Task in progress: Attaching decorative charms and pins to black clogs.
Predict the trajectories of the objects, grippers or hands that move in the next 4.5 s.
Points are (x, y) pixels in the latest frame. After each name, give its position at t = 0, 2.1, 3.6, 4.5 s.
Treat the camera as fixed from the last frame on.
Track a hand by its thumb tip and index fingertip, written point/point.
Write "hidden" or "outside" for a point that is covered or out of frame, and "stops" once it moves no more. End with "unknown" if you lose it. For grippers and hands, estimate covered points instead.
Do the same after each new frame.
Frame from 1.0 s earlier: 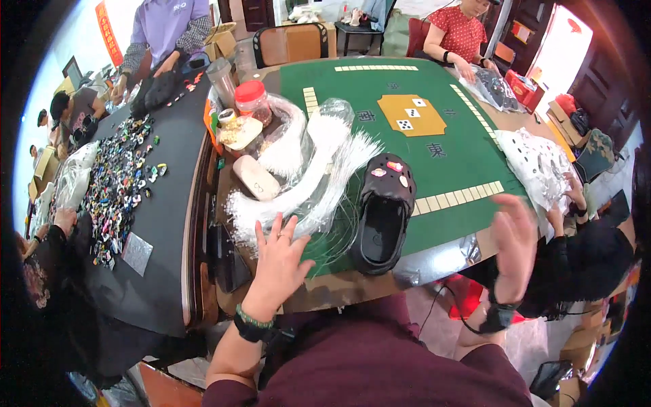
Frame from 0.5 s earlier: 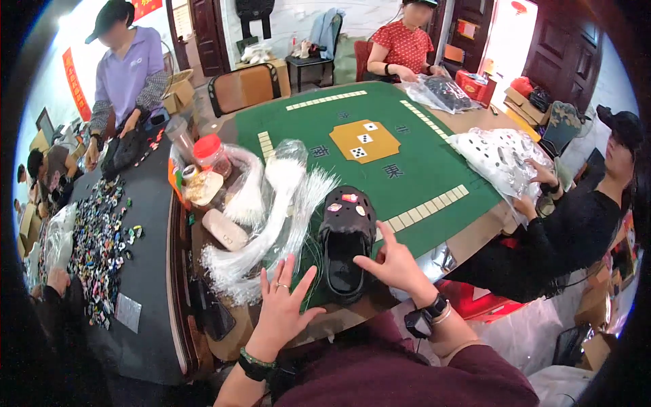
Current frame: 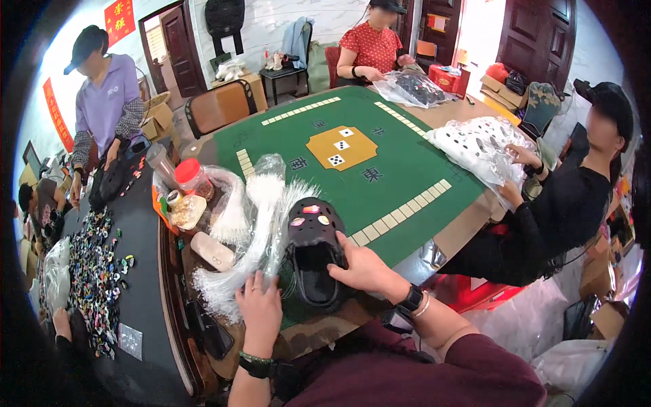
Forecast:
right hand: (331, 269)/(344, 232) (401, 347)/(395, 346) (404, 320)/(401, 312) (345, 180)/(344, 190)

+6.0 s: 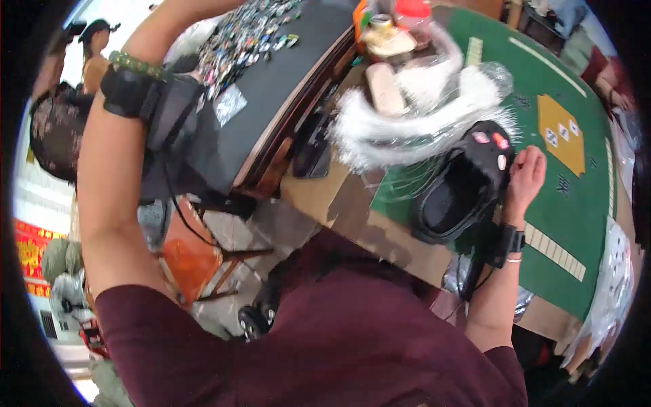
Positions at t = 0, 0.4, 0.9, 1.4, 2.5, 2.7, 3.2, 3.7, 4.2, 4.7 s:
left hand: outside (393, 14)/(393, 14) (409, 67)/(414, 67) (405, 74)/(417, 66) (381, 31)/(365, 12) (399, 36)/(392, 16) (438, 133)/(440, 125) (460, 175)/(471, 137) (453, 168)/(460, 143) (454, 172)/(461, 144)

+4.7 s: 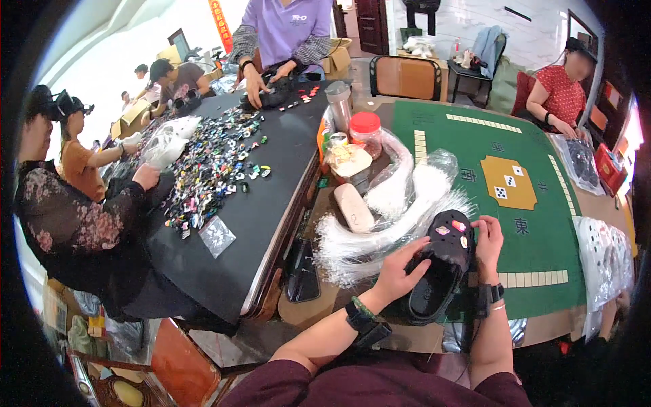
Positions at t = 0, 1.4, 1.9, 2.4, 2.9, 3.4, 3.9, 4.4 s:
black clog with charms: (440, 265) (438, 264) (439, 265) (437, 265) (438, 265) (443, 264) (460, 271) (463, 268)
thin clear plastic tag string: (471, 225) (470, 223) (471, 224) (469, 223) (469, 223) (460, 225) (452, 225) (426, 304)
left hand: (426, 262)/(426, 238) (425, 260)/(423, 240) (424, 260)/(425, 240) (425, 260)/(423, 240) (424, 261)/(424, 240) (419, 254)/(424, 238) (416, 280)/(431, 257) (421, 276)/(431, 252)
right hand: (482, 221)/(480, 218) (479, 220)/(476, 221) (480, 217)/(477, 220) (480, 219)/(476, 222) (479, 220)/(476, 222) (469, 224)/(468, 223) (468, 227)/(467, 219) (425, 309)/(420, 311)

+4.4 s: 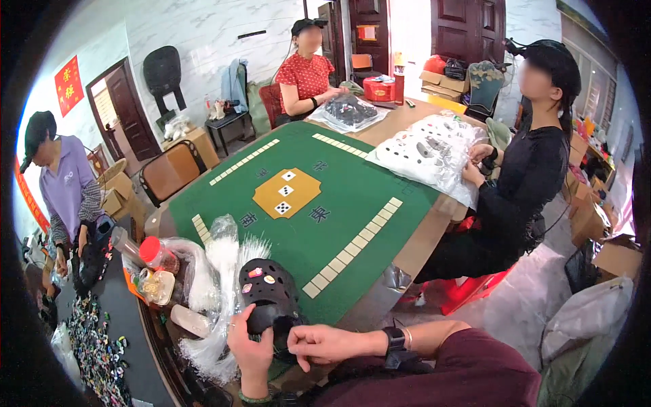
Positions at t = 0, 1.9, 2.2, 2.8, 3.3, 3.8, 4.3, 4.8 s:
black clog with charms: (271, 305) (279, 315) (276, 317) (264, 330) stops
thin clear plastic tag string: (288, 344) (283, 331) (282, 333) (263, 337) (259, 336) (221, 341) (227, 356) (230, 355)
left hand: (266, 329)/(252, 309) (263, 325)/(266, 320) (261, 326)/(265, 323) (167, 346)/(174, 342) (170, 348)/(177, 344) (195, 348)/(200, 345) (216, 348)/(217, 346) (223, 352)/(217, 350)
right hand: (290, 348)/(290, 351) (292, 332)/(292, 335) (293, 339)/(296, 345) (343, 311)/(339, 311) (331, 288)/(337, 288) (232, 319)/(235, 316) (219, 352)/(222, 339) (232, 354)/(224, 339)

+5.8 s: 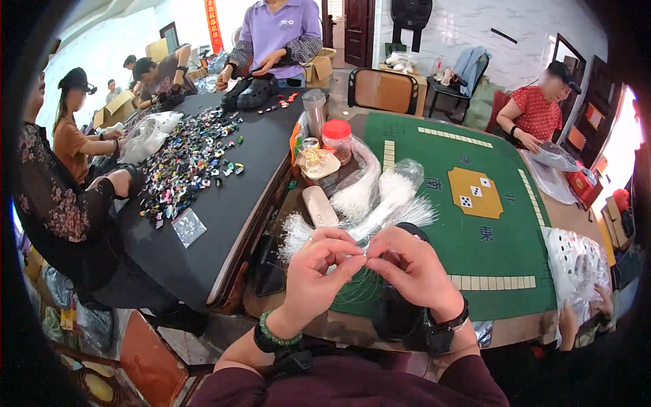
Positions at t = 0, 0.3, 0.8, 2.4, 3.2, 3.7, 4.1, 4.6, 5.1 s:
thin clear plastic tag string: (364, 258) (376, 266) (374, 254) stops
left hand: (360, 264)/(359, 249) (384, 279)/(393, 267) outside (455, 388)/(477, 393) outside outside outside outside outside
right hand: (372, 267)/(373, 258) (379, 258)/(381, 254) stops

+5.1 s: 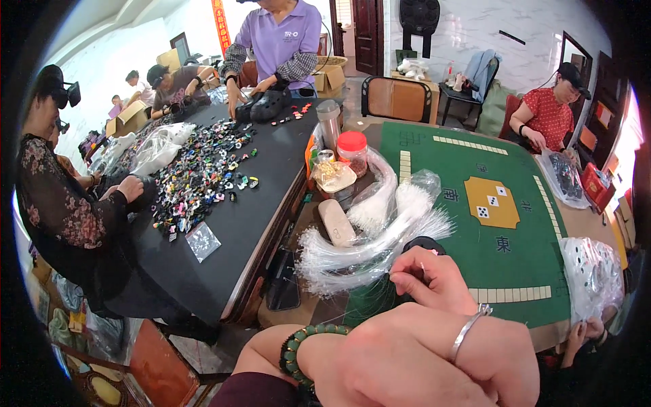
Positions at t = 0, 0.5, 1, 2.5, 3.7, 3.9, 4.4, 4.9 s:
thin clear plastic tag string: (388, 277) (388, 271) (388, 265) (359, 281) (359, 279) (359, 280) (358, 278) (347, 275)
left hand: outside (462, 337)/(474, 341) (356, 243)/(367, 231) (348, 276)/(353, 280) (350, 277)/(355, 280) (347, 275)/(355, 279) (348, 274)/(354, 273) (332, 276)/(335, 275)
right hand: (394, 279)/(395, 274) (403, 278)/(402, 270) (395, 264)/(398, 263) (366, 282)/(368, 276) (366, 280)/(370, 276) (365, 282)/(369, 277) (366, 282)/(366, 276) (351, 281)/(357, 275)

